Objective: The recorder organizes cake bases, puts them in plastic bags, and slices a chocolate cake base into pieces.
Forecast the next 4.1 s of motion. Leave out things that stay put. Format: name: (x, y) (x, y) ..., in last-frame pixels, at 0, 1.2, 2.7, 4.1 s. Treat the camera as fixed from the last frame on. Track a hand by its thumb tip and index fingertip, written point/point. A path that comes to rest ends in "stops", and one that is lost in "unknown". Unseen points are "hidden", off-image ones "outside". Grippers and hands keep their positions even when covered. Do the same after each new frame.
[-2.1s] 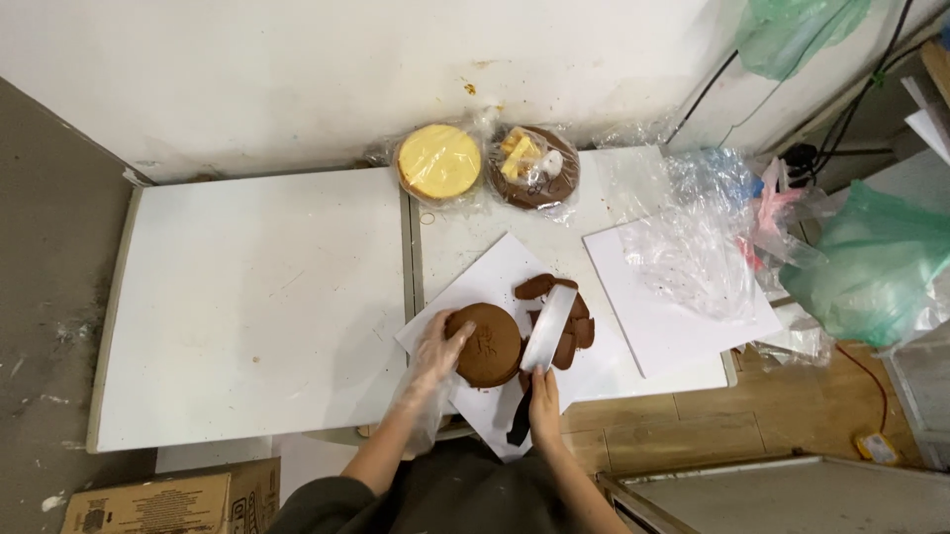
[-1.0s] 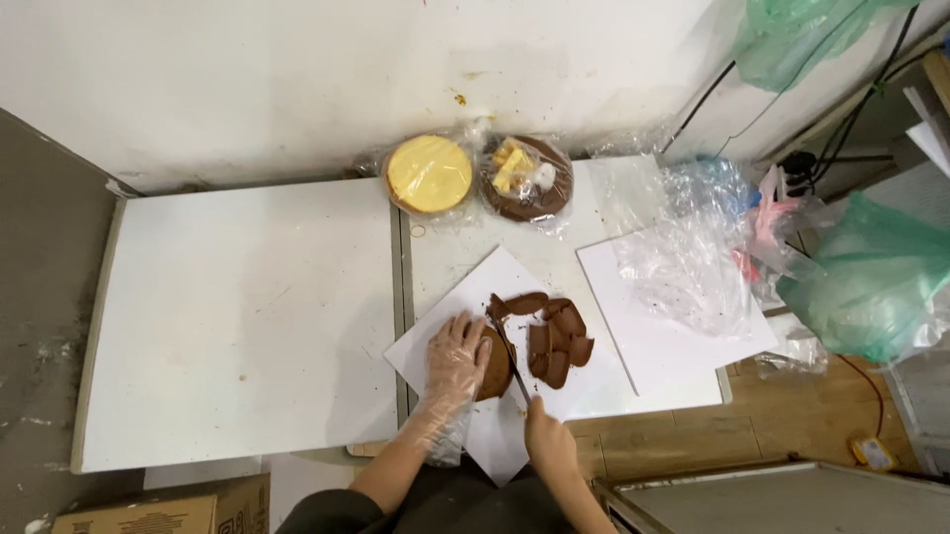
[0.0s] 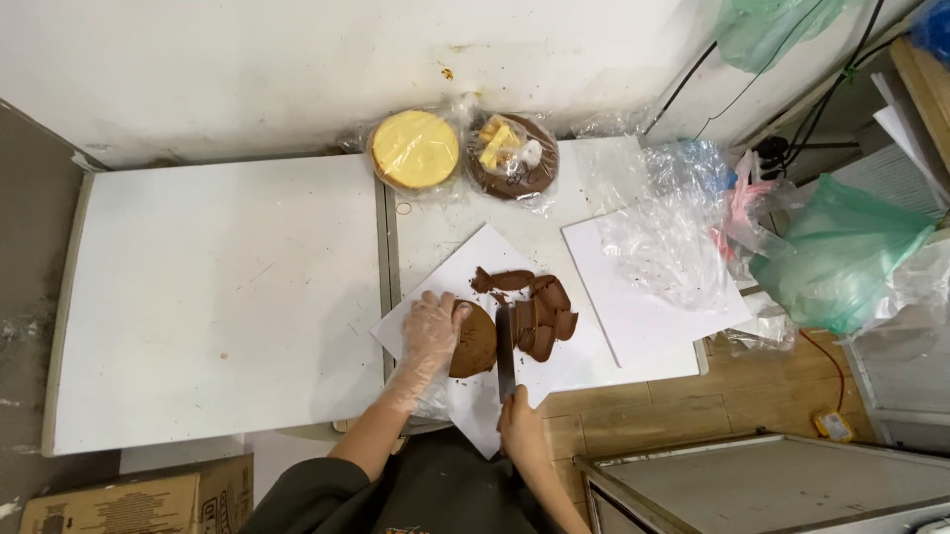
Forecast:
black-handled knife: (506, 374) (506, 381) (515, 360) (483, 387)
round chocolate cake layer with cracked top: (457, 338) (470, 360) (421, 289) (421, 289)
smooth round chocolate cake layer: hidden hidden (466, 343) (446, 349)
left hand: (467, 309)/(448, 301) (487, 348)/(473, 317) (462, 334)/(436, 324) (457, 366)/(446, 338)
right hand: (507, 397)/(512, 404) (516, 400)/(518, 392) (515, 367)/(508, 358) (485, 407)/(488, 376)

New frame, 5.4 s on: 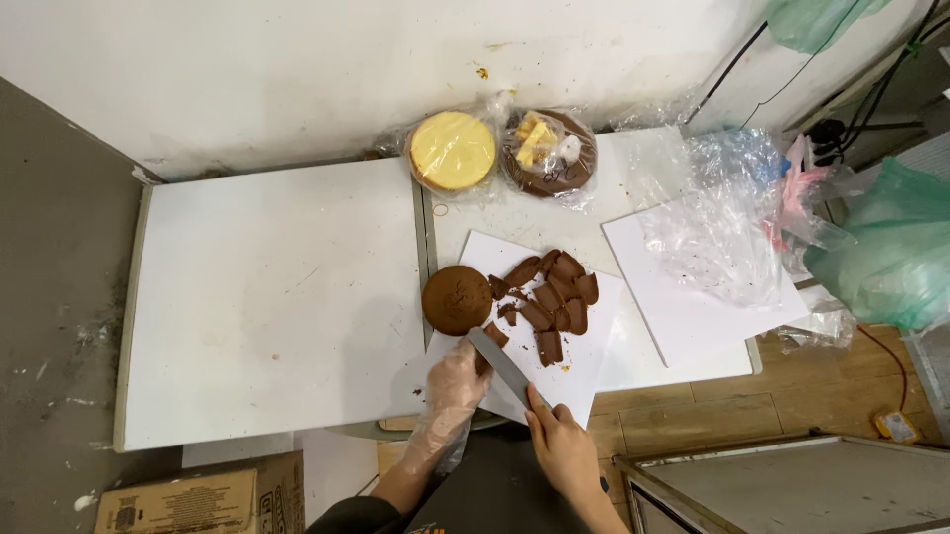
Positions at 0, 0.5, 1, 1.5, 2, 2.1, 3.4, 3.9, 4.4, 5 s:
black-handled knife: (522, 389) (522, 369) (514, 381) (507, 354) (519, 354) (519, 358) (512, 345) (516, 362) (517, 364) (515, 382)
left hand: (495, 362)/(479, 337) (497, 368)/(486, 331) (497, 365)/(479, 337) (498, 362)/(483, 333) (492, 372)/(470, 341) (500, 364)/(479, 331) (500, 368)/(487, 335) (510, 360)/(494, 329) (510, 358)/(498, 333) (494, 366)/(483, 353)
right hand: (527, 411)/(530, 380) (532, 387)/(532, 363) (522, 405)/(523, 375) (522, 383)/(524, 357) (528, 376)/(528, 354) (529, 387)/(531, 360) (520, 367)/(522, 344) (527, 390)/(531, 364) (525, 388)/(529, 360) (524, 411)/(524, 382)

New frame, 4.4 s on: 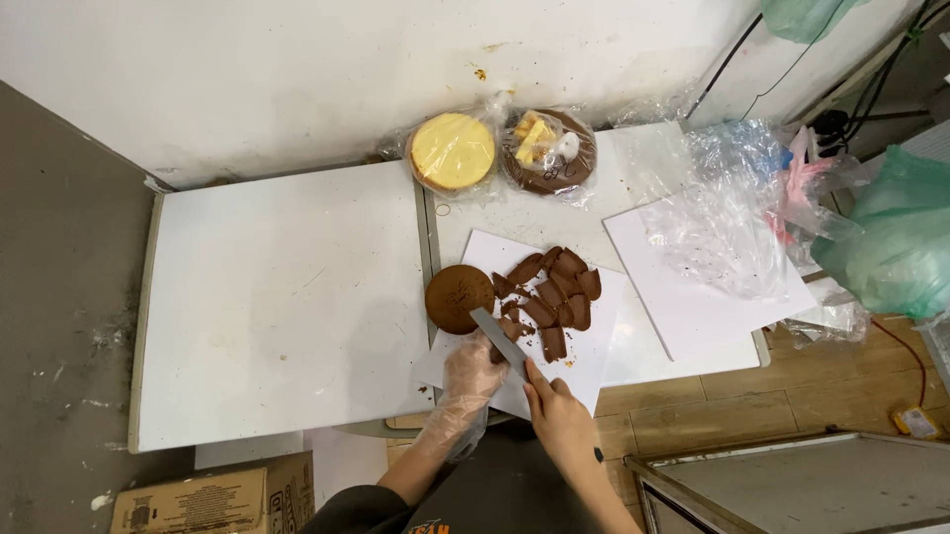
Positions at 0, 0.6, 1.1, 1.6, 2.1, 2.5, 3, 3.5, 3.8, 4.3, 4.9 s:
black-handled knife: (520, 362) (517, 380) (517, 381) (491, 349) (524, 340) (526, 375) (512, 357) (522, 369) (511, 355) (521, 337) (517, 374)
left hand: (512, 357)/(500, 332) (497, 366)/(486, 352) (495, 360)/(482, 351) (488, 358)/(475, 344) (493, 353)/(474, 329) (502, 351)/(491, 328) (505, 352)/(490, 343) (499, 351)/(492, 338) (503, 351)/(491, 336) (488, 349)/(475, 325) (489, 352)/(481, 344)
right hand: (528, 386)/(532, 358) (527, 409)/(527, 380) (525, 403)/(526, 375) (499, 369)/(503, 345) (533, 365)/(533, 345) (531, 399)/(534, 369) (517, 375)/(522, 349) (525, 389)/(530, 362) (516, 375)/(522, 351) (525, 359)/(529, 343) (521, 394)/(525, 371)

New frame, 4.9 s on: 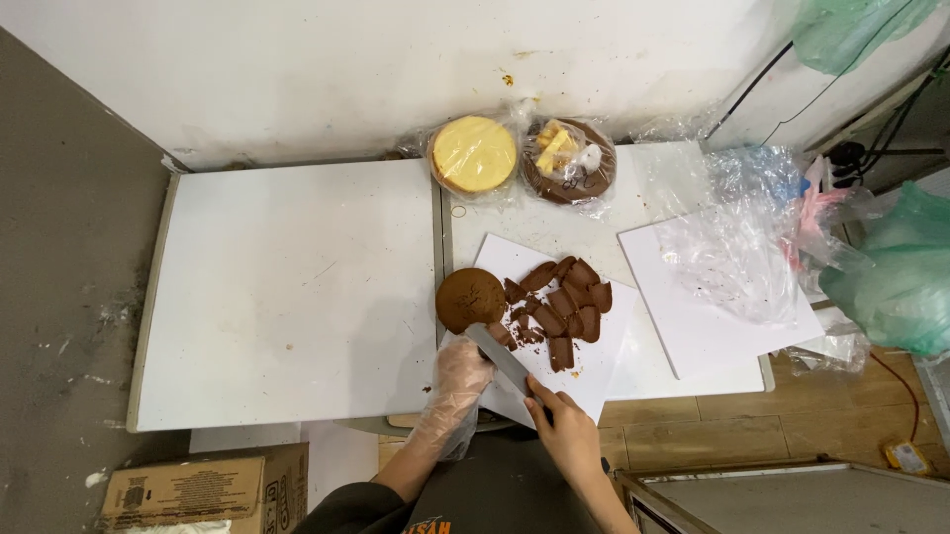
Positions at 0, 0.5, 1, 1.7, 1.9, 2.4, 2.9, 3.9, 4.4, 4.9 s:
black-handled knife: (522, 380) (518, 336) (528, 379) (523, 360) (523, 333) (519, 369) (524, 366) (571, 346) (598, 350) (615, 375)
smooth round chocolate cake layer: (491, 346) (493, 348) (502, 339) (505, 337) (510, 341) (497, 341) (506, 348) (517, 339) (476, 305) (477, 292)
left hand: (494, 357)/(487, 348) (503, 360)/(491, 335) (512, 352)/(500, 346) (511, 357)/(503, 340) (516, 354)/(502, 333) (497, 363)/(489, 343) (511, 363)/(503, 342) (449, 310)/(487, 304) (461, 296)/(447, 277) (458, 276)/(448, 263)
right hand: (526, 399)/(531, 377) (525, 357)/(527, 341) (532, 402)/(535, 374) (529, 384)/(533, 361) (530, 356)/(535, 340) (528, 390)/(529, 371) (532, 390)/(536, 367) (567, 355)/(566, 340) (596, 358)/(595, 341) (614, 381)/(615, 367)

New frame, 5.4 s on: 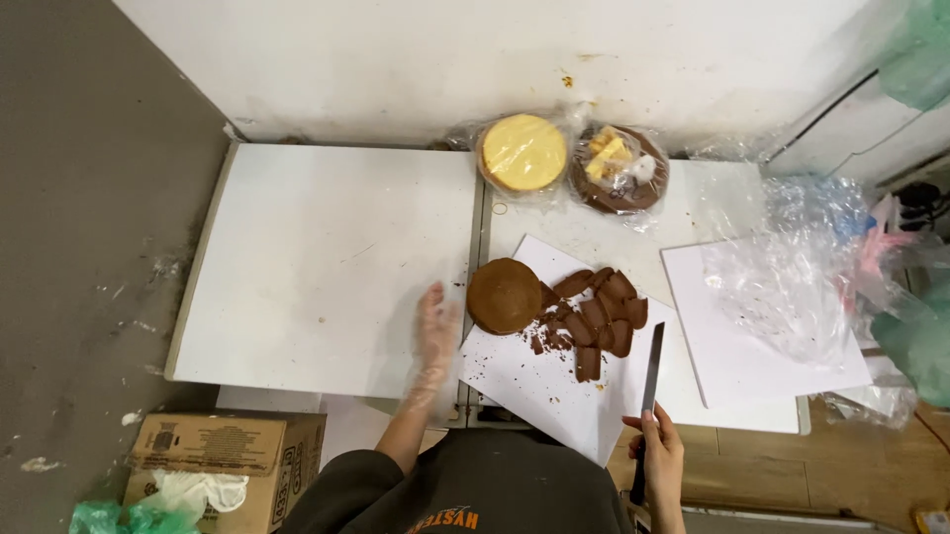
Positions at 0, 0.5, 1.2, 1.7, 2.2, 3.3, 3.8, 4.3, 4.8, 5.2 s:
black-handled knife: (649, 405) (671, 410) (659, 356) (614, 302) (643, 305) (685, 322) (690, 327) (708, 324) stops
white square cake board: (563, 344) (563, 344) (565, 351) (541, 328) stops
pile of chocolate cake trimmings: (597, 316) (597, 316) (594, 334) (567, 304) (576, 323) (548, 324) (544, 314) (558, 323) stops
clear plastic bag of yellow cake scraps: (615, 159) (615, 159) (615, 159) (615, 159) (615, 159) (615, 159) (615, 159) (605, 174) (655, 280) (843, 349)
left hand: (467, 301)/(443, 281) (517, 350)/(509, 299) (611, 338)/(595, 311) (559, 279)/(522, 263) (534, 274)/(514, 257) (593, 322)/(570, 293) (596, 341)/(582, 301) (583, 350)/(553, 310) (664, 322)/(646, 280) (767, 390)/(772, 356)
right hand: (645, 414)/(646, 401) (672, 421)/(667, 419) (667, 377)/(665, 365) (624, 316)/(624, 309) (650, 321)/(649, 311) (679, 344)/(680, 321) (655, 327)/(661, 304) (602, 192)/(626, 158) (655, 297)/(644, 291) (751, 372)/(756, 366)

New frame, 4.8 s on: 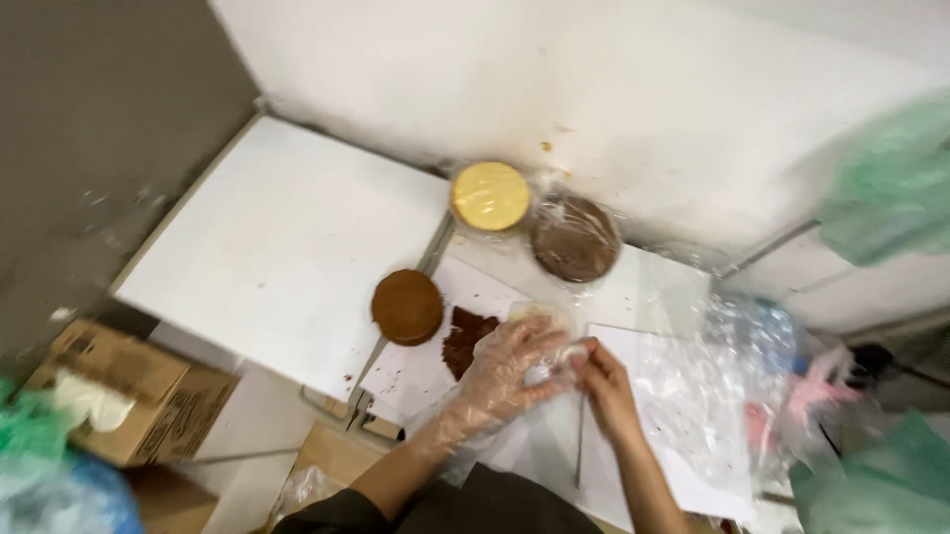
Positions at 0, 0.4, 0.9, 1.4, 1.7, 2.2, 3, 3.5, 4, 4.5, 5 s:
clear plastic bag of yellow cake scraps: (540, 334) (669, 442) (670, 460) (624, 474) (622, 465) (628, 438) (632, 473) (614, 480) (613, 463) (601, 453) (590, 450)
left hand: (562, 383)/(558, 339) (639, 477)/(653, 445) (644, 401)/(640, 386) (654, 461)/(664, 439) (651, 446)/(667, 414) (596, 407)/(599, 381) (635, 482)/(633, 466) (614, 477)/(615, 469) (568, 413)/(569, 399) (581, 451)/(581, 441) (563, 389)/(567, 394)
right hand: (574, 360)/(567, 352) (642, 459)/(649, 455) (645, 495)/(639, 500) (622, 455)/(600, 463) (599, 458)/(593, 448) (621, 442)/(622, 427) (622, 497)/(628, 473) (626, 491)/(610, 475) (605, 497)/(597, 482) (664, 455)/(644, 447) (646, 461)/(626, 461)

